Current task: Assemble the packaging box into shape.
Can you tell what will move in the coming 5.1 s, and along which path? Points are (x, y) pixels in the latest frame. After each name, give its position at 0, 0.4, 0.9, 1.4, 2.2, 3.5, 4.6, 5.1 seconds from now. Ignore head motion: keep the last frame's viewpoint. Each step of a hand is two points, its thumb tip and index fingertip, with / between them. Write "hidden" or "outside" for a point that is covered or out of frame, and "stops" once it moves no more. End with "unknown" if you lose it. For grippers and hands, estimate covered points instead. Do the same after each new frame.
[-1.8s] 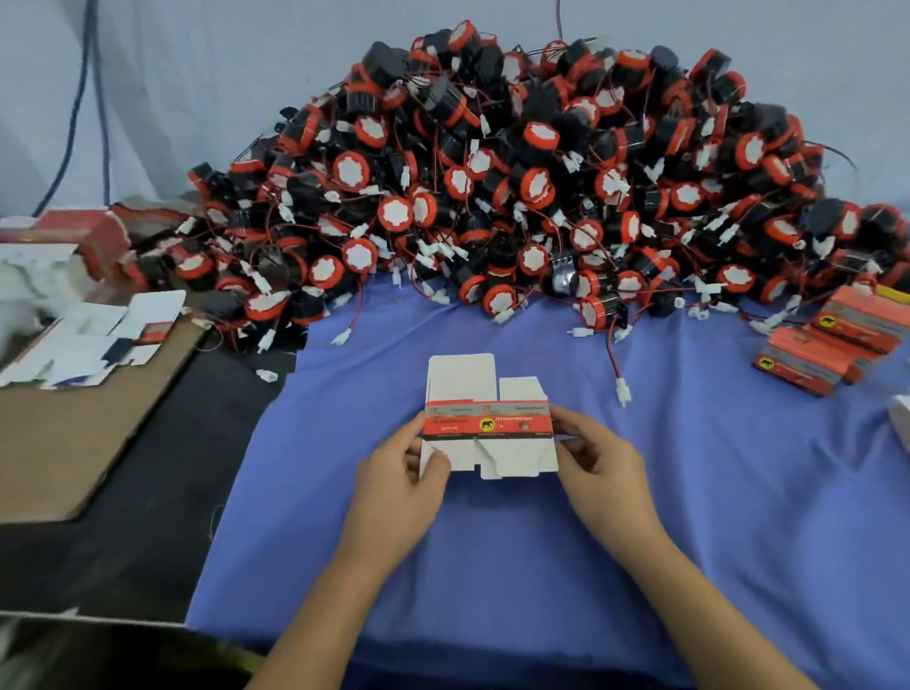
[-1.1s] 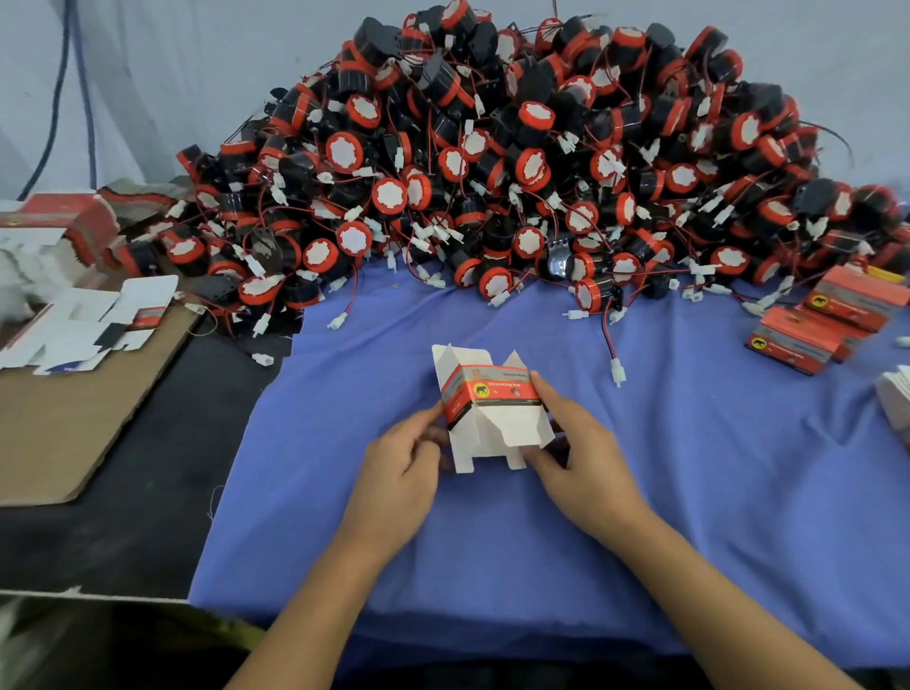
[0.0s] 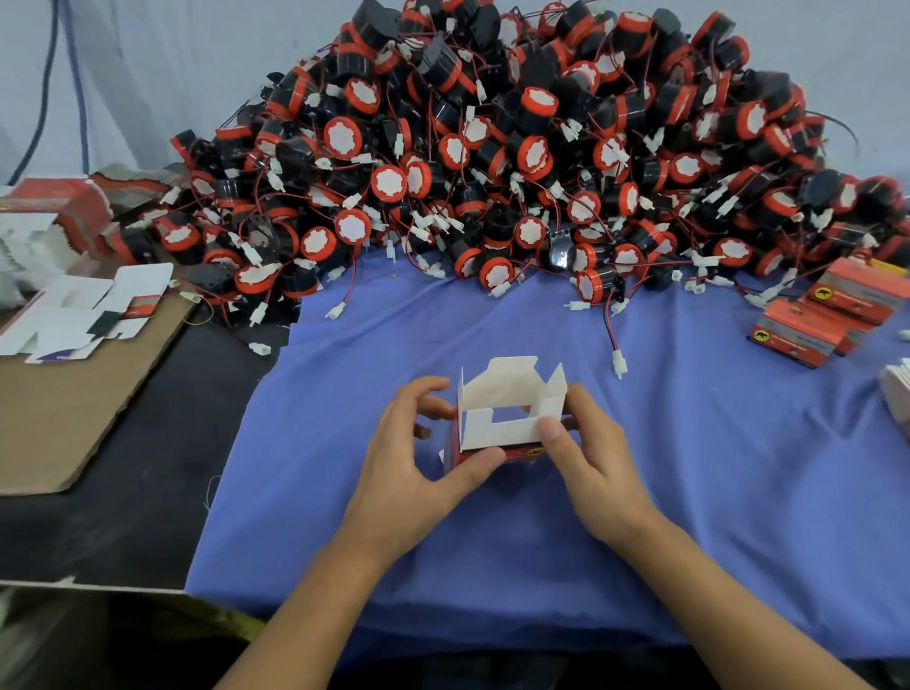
red and white packaging box: (508, 417) (506, 431) (470, 423) (480, 416) (484, 414) (488, 413) (503, 400) (514, 398)
left hand: (498, 453)/(455, 391) (478, 438)/(476, 422) (437, 430)/(427, 401) (456, 420)/(446, 382) (487, 446)/(469, 407) (476, 410)/(463, 365) (496, 451)/(454, 350) (500, 453)/(472, 355)
right hand: (542, 407)/(529, 409) (533, 426)/(531, 412) (503, 447)/(514, 409) (514, 433)/(511, 400) (503, 444)/(515, 397) (511, 420)/(522, 381) (551, 451)/(503, 407) (532, 454)/(501, 424)

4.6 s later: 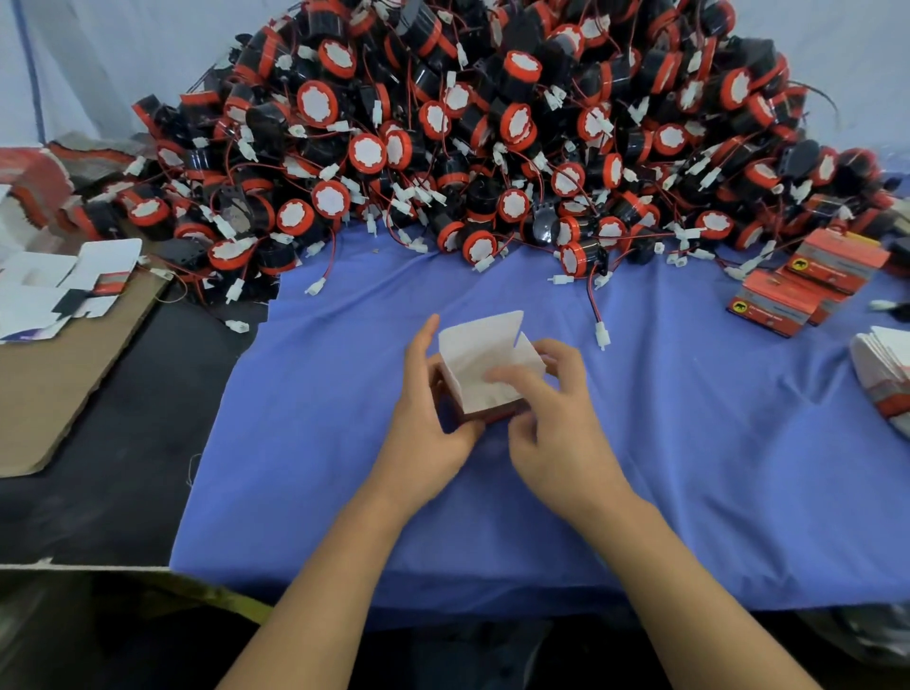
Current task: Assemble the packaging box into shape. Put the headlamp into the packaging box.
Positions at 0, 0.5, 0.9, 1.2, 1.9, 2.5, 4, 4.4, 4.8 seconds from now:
red and white packaging box: (486, 373) (498, 371) (515, 374) (513, 373) (513, 373) (513, 373) (513, 369) (520, 373) (518, 382)
red and black headlamp: (481, 246) (481, 246) (481, 246) (481, 246) (473, 244) (490, 171) (504, 371) (519, 371) (513, 378)
left hand: (480, 423)/(437, 323) (484, 425)/(455, 328) (492, 420)/(491, 317) (455, 276)/(453, 258) (474, 256)/(460, 228) (503, 203)/(475, 150) (503, 387)/(487, 356) (511, 372)/(513, 367) (529, 398)/(518, 362)
right hand: (535, 422)/(486, 380) (515, 425)/(485, 397) (600, 387)/(587, 337) (554, 306)/(545, 278) (493, 266)/(490, 229) (549, 228)/(531, 157) (556, 404)/(536, 390) (554, 338)/(544, 335) (533, 342)/(518, 340)

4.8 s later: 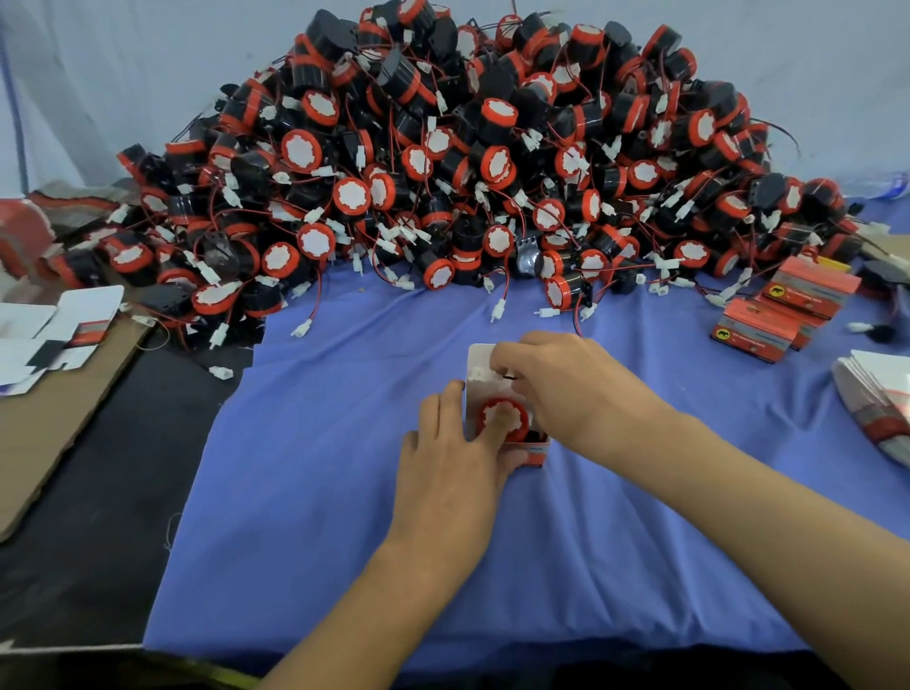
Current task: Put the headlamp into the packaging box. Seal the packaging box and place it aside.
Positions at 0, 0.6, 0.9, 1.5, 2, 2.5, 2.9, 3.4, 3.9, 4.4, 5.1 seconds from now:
red and white packaging box: (509, 421) (503, 416) (506, 413) (516, 404) (514, 402) (517, 401) (517, 400) (517, 404) (516, 410) (488, 421) (492, 437)
red and black headlamp: (503, 420) (493, 418) (490, 418) (495, 422) (490, 417) (494, 416) (498, 416) (501, 416) (513, 418) (492, 436) (495, 449)
left hand: (520, 439)/(508, 401) (509, 410)/(494, 416) (508, 434)/(508, 430) (472, 408)/(480, 382) (472, 398)/(475, 388) (471, 401)/(477, 394) (475, 376)/(478, 383) (482, 402)/(475, 410) (482, 456)/(493, 407) (454, 438)/(476, 404) (459, 441)/(458, 393)
right hand: (522, 382)/(506, 380) (521, 385)/(512, 398) (511, 399)/(488, 399) (500, 411)/(481, 398) (501, 412)/(500, 411) (510, 408)/(508, 413) (504, 414)/(500, 407) (512, 420)/(508, 417) (515, 426)/(552, 383) (532, 432)/(508, 416) (525, 441)/(526, 391)

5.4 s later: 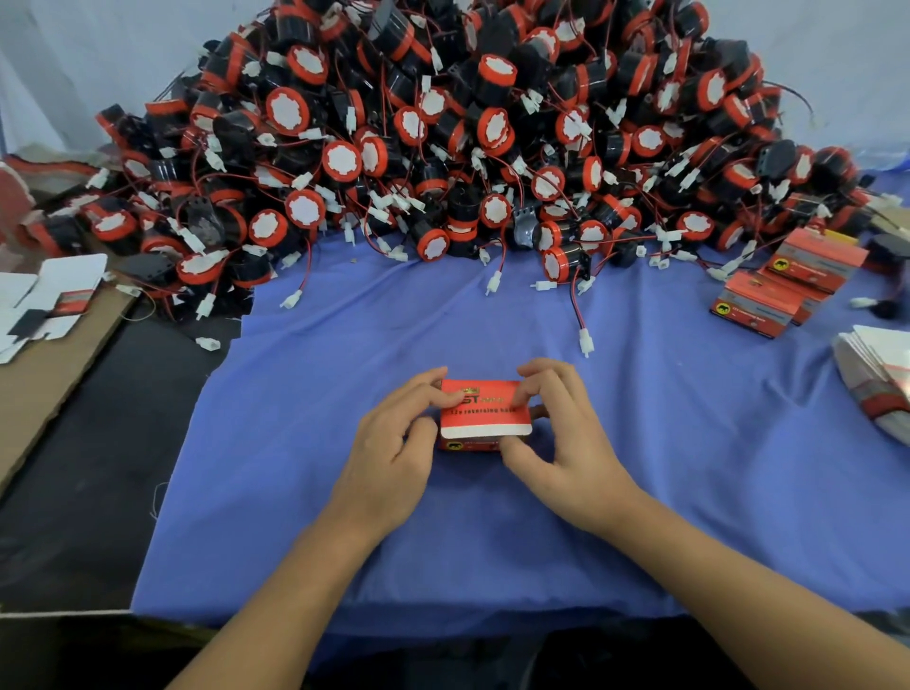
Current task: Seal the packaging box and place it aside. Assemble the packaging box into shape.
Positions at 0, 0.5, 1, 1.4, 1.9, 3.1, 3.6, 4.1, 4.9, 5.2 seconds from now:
red and white packaging box: (483, 414) (485, 411) (483, 413) (481, 413) (480, 409) (522, 369) (714, 284) (786, 268) stops
red and white packaging box: (889, 361) (889, 361) (889, 361) (889, 361) (889, 361) (889, 361) (889, 361) (889, 361) outside outside
left hand: (423, 415)/(461, 397) (458, 434)/(464, 403) (452, 420)/(462, 396) (458, 428)/(463, 398) (433, 462)/(448, 416) (487, 405)/(493, 368) (682, 328)/(693, 272) (745, 328)/(770, 296) outside/(907, 396) outside/(890, 396)
right hand: (509, 437)/(513, 410) (505, 432)/(496, 407) (509, 417)/(498, 403) (507, 422)/(503, 406) (494, 428)/(489, 417) (568, 404)/(551, 364) (735, 346)/(739, 285) (772, 325)/(799, 285) outside outside

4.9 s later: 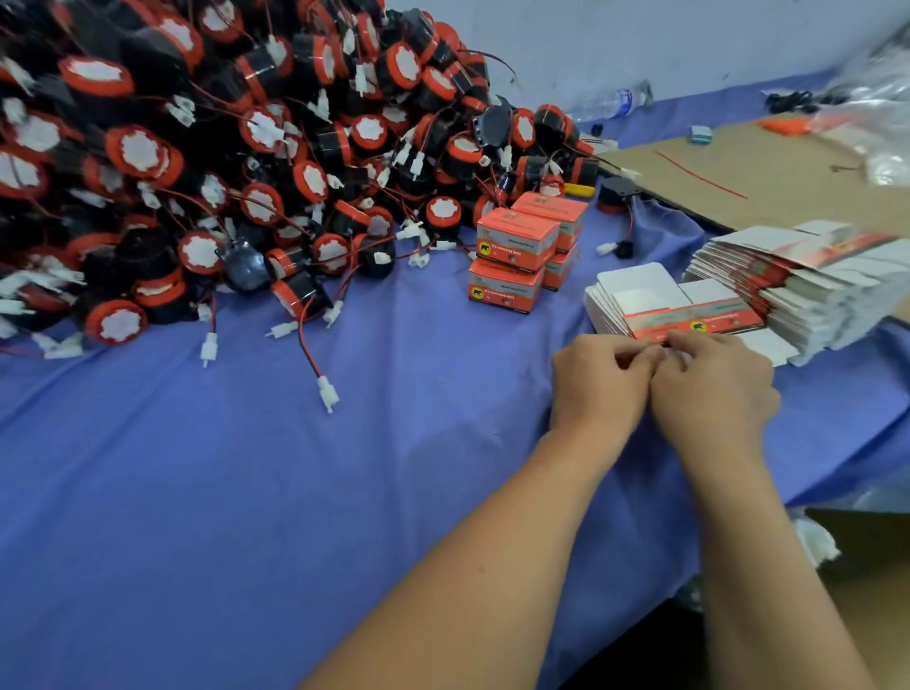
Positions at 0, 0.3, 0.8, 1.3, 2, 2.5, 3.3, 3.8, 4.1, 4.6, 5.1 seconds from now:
red and white packaging box: (690, 319) (693, 324) (558, 343) (93, 487) outside outside outside outside outside outside outside
left hand: (649, 350)/(644, 343) (654, 353)/(628, 350) (481, 364)/(483, 328) (84, 500)/(114, 449) (28, 613)/(58, 522) (33, 575)/(41, 519) outside outside outside outside outside
right hand: (671, 354)/(669, 333) (669, 362)/(651, 335) (642, 341)/(639, 307) (323, 424)/(278, 406) (258, 488)/(203, 481) (245, 505)/(179, 467) (82, 599)/(111, 455) (97, 557)/(115, 443) (64, 504)/(84, 429) (104, 531)/(72, 469) (74, 540)/(41, 515)

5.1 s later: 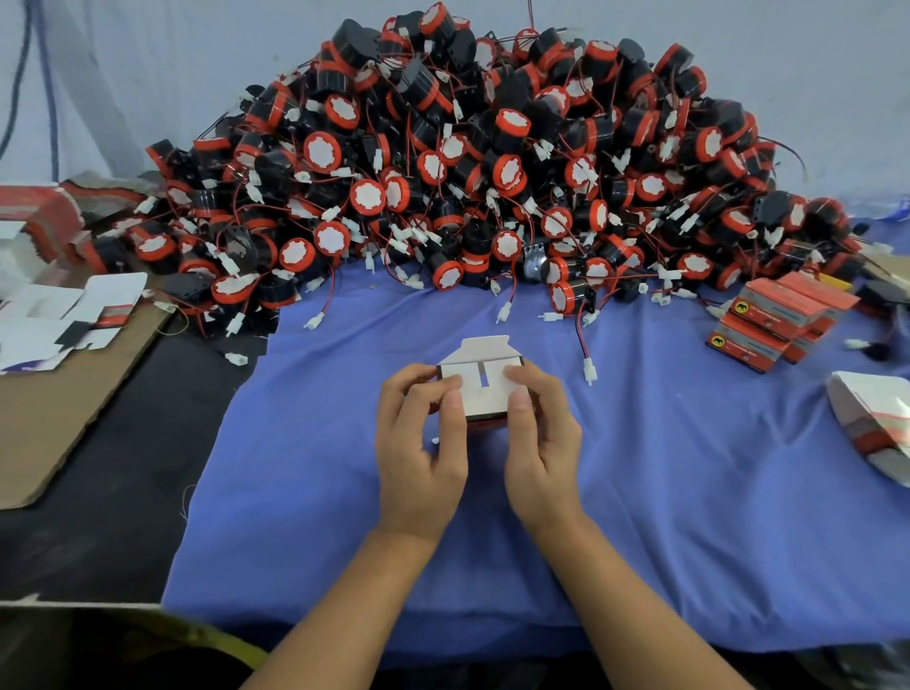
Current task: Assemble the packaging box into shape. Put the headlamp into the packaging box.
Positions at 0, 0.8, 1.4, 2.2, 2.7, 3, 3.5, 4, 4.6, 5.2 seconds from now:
red and white packaging box: (482, 384) (478, 394) (484, 390) (487, 399) (491, 376) (487, 379) (498, 383) (471, 405) (477, 426) (477, 426)
red and black headlamp: (445, 272) (445, 272) (445, 272) (445, 272) (445, 272) (445, 272) (445, 272) (445, 272) (440, 253) (451, 285)
left hand: (446, 396)/(455, 389) (440, 398)/(459, 370) (469, 400)/(445, 346) (457, 388)/(454, 369) (454, 421)/(441, 353) (485, 423)/(445, 349) (475, 423)/(456, 350) (431, 413)/(442, 358) (444, 300)/(449, 259) (456, 296)/(441, 265)
right hand: (522, 386)/(509, 367) (518, 405)/(497, 376) (498, 398)/(505, 359) (517, 391)/(500, 375) (500, 424)/(480, 394) (498, 426)/(471, 421) (495, 426)/(472, 396) (545, 416)/(545, 365) (461, 300)/(452, 267) (475, 307)/(464, 272)

